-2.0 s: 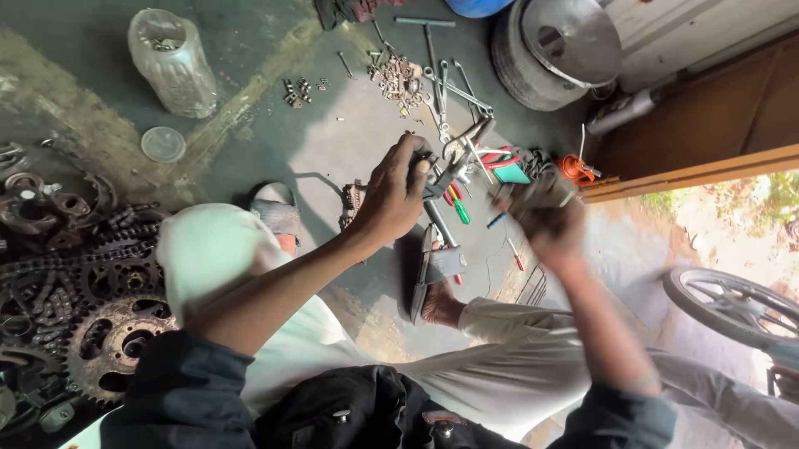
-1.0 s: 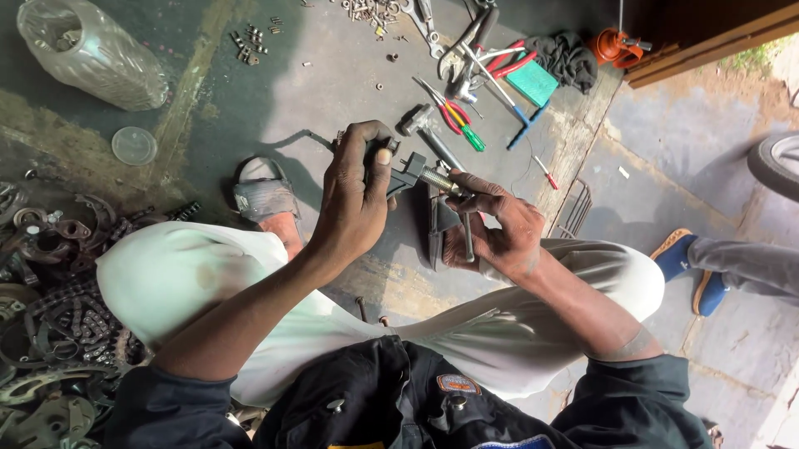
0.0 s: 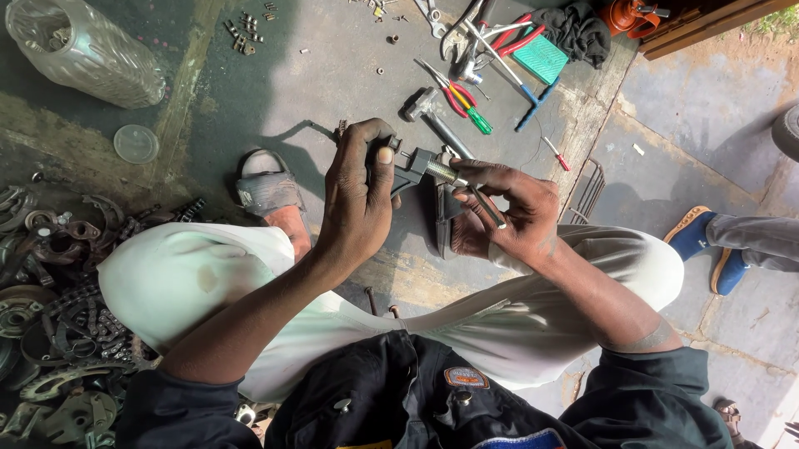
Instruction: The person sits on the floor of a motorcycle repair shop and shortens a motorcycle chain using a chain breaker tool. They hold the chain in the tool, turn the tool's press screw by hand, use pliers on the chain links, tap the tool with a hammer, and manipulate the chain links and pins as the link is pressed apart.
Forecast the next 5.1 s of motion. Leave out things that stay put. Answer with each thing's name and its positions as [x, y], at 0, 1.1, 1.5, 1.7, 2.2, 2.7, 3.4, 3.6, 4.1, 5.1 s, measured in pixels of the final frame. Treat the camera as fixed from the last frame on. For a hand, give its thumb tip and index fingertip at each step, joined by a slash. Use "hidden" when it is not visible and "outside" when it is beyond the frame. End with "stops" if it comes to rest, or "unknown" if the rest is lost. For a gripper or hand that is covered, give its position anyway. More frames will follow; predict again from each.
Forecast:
motorcycle chain: [341, 131] [341, 131] [345, 126] [345, 126] [341, 127] [340, 132] [386, 137] [386, 137] [386, 135] [351, 126]
right hand: [464, 199]/[470, 174] [478, 181]/[531, 114] [458, 199]/[463, 144] [454, 204]/[451, 154] [473, 187]/[487, 129] [465, 187]/[463, 171] [463, 191]/[455, 168] [463, 184]/[455, 156] [457, 206]/[458, 177] [461, 193]/[458, 164]

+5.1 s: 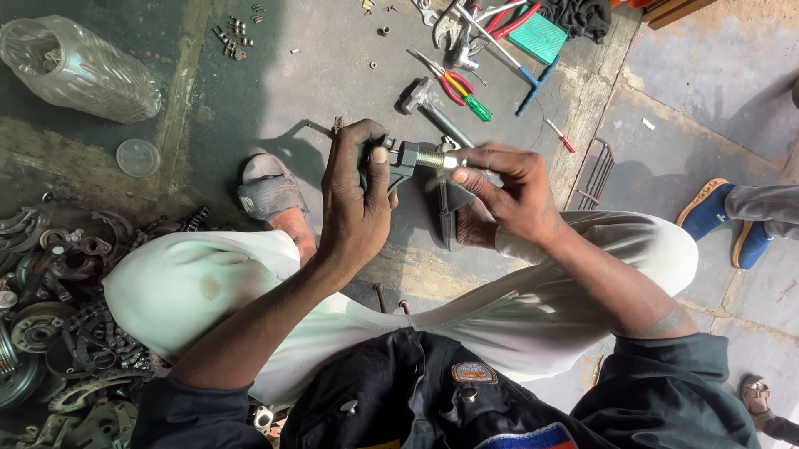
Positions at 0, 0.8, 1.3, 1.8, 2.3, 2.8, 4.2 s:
left hand: [382, 149]/[386, 136] [401, 161]/[399, 148] [411, 165]/[387, 131] [402, 153]/[380, 127] [426, 186]/[384, 123] stops
right hand: [456, 186]/[451, 156] [463, 176]/[465, 131] [468, 177]/[517, 102] [458, 191]/[457, 148] [462, 181]/[460, 136] [474, 178]/[471, 162] [460, 218]/[478, 180]

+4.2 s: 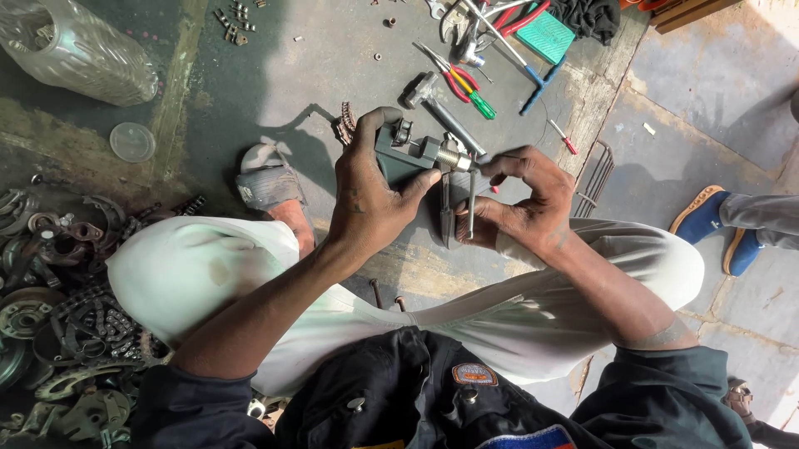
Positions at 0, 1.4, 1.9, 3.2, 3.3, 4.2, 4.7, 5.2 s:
chain breaker tool: [422, 153] [497, 252] [451, 168] [421, 70] [414, 70] [419, 70] [424, 63] [437, 62]
motorcycle chain: [345, 125] [387, 212] [348, 165] [370, 216] [370, 213] [374, 213] [373, 211] [373, 205]
left hand: [434, 176]/[400, 114] [477, 271]/[487, 302] [458, 189]/[421, 125] [425, 72]/[414, 49] [417, 59]/[408, 59] [439, 102]/[398, 35] [458, 82]/[402, 36] [460, 80]/[409, 30]
right hand: [468, 213]/[486, 175] [513, 219]/[528, 202] [490, 184]/[479, 151] [475, 95]/[466, 41] [473, 98]/[467, 41] [481, 117]/[485, 40] [489, 89]/[486, 40] [524, 23]/[477, 84]

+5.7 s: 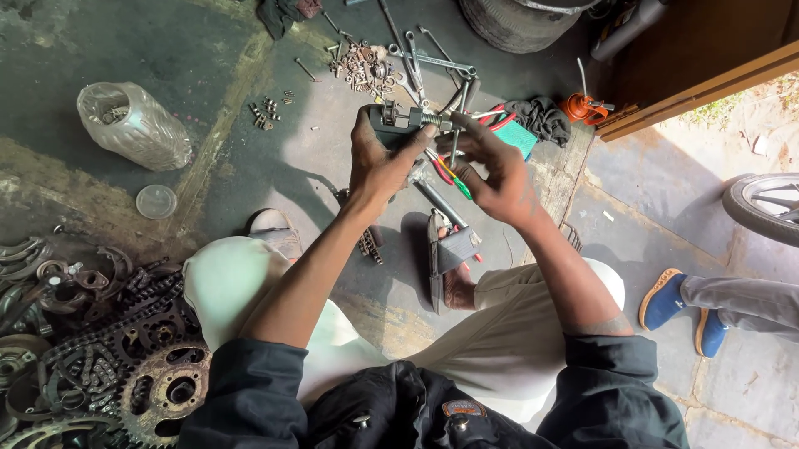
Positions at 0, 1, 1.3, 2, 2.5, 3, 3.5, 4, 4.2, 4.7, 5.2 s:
chain breaker tool: [411, 125] [424, 141] [417, 138] [417, 134] [438, 142] [439, 142] [433, 147] [426, 137] [432, 141] [439, 147] [439, 145]
motorcycle chain: [370, 244] [374, 244] [376, 243] [374, 245] [377, 241] [378, 243] [377, 243] [378, 242] [380, 244] [382, 243] [358, 201]
left hand: [433, 132]/[401, 116] [446, 158]/[407, 122] [438, 152]/[398, 117] [436, 135]/[403, 119] [425, 128]/[425, 115] [406, 116]/[421, 134] [425, 141]/[416, 134] [388, 111]/[414, 139] [388, 114]/[422, 144] [405, 124]/[415, 145] [419, 134]/[423, 138]
right hand: [453, 164]/[459, 110] [450, 190]/[475, 132] [461, 163]/[461, 151] [464, 169]/[464, 119] [473, 185]/[480, 130] [464, 184]/[486, 121] [489, 129]/[467, 176] [459, 192]/[474, 129] [465, 192]/[479, 132] [459, 200]/[487, 134] [497, 120]/[474, 147]

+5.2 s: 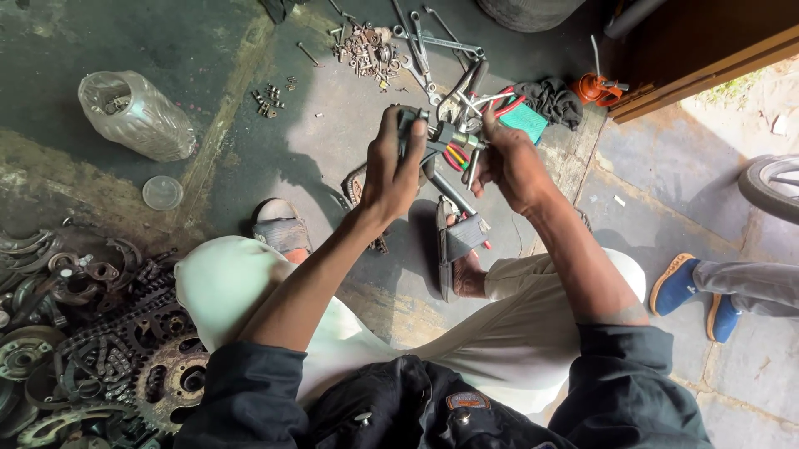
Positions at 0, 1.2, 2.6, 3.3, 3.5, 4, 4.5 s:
chain breaker tool: [439, 135] [437, 134] [436, 147] [437, 139] [422, 128] [439, 138] [436, 137]
motorcycle chain: [357, 195] [358, 195] [352, 184] [351, 173] [373, 233] [383, 236] [353, 186]
left hand: [418, 125]/[423, 128] [414, 139]/[418, 119] [420, 113]/[423, 142] [450, 155]/[426, 128] [431, 132]/[405, 116] [452, 151]/[427, 135] [450, 155]/[411, 112]
right hand: [500, 107]/[476, 136] [494, 137]/[487, 166] [462, 196]/[485, 126] [497, 111]/[460, 149] [484, 120]/[458, 123] [462, 188]/[483, 118] [492, 146]/[471, 164]

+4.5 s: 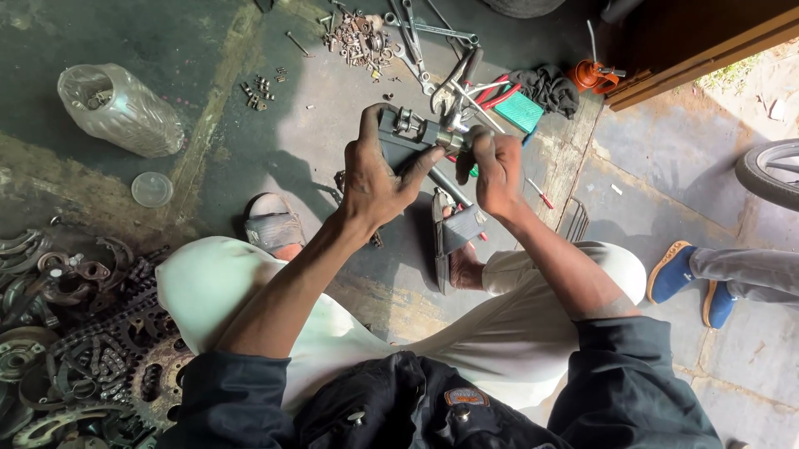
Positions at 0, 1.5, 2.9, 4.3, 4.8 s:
chain breaker tool: [426, 135] [427, 150] [444, 164] [422, 121] [421, 118]
motorcycle chain: [342, 187] [384, 226] [395, 231] stops
left hand: [440, 153]/[399, 109] [406, 116]/[414, 127] [420, 130]/[428, 159] [429, 119]/[416, 137] [426, 117]/[414, 135]
right hand: [483, 143]/[463, 160] [447, 189]/[454, 141] [478, 155]/[491, 153] [460, 134]/[450, 106] [465, 141]/[452, 107]

